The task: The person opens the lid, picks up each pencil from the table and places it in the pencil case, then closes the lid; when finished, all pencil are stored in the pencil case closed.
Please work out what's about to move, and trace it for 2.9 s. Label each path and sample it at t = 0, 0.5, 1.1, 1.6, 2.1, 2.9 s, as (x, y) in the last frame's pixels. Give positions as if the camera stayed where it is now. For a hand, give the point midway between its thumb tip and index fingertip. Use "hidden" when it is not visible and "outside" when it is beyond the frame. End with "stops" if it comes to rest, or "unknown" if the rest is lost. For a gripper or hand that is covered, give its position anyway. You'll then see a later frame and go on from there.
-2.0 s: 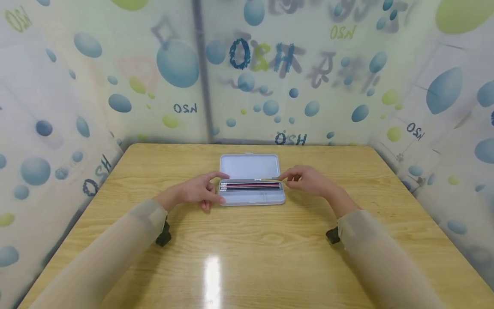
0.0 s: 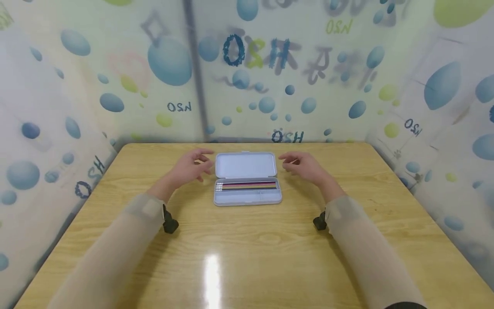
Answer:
left hand: (210, 158) (214, 158) (213, 157) (212, 156) (212, 161) (217, 181)
right hand: (277, 161) (270, 158) (270, 156) (272, 156) (274, 160) (271, 180)

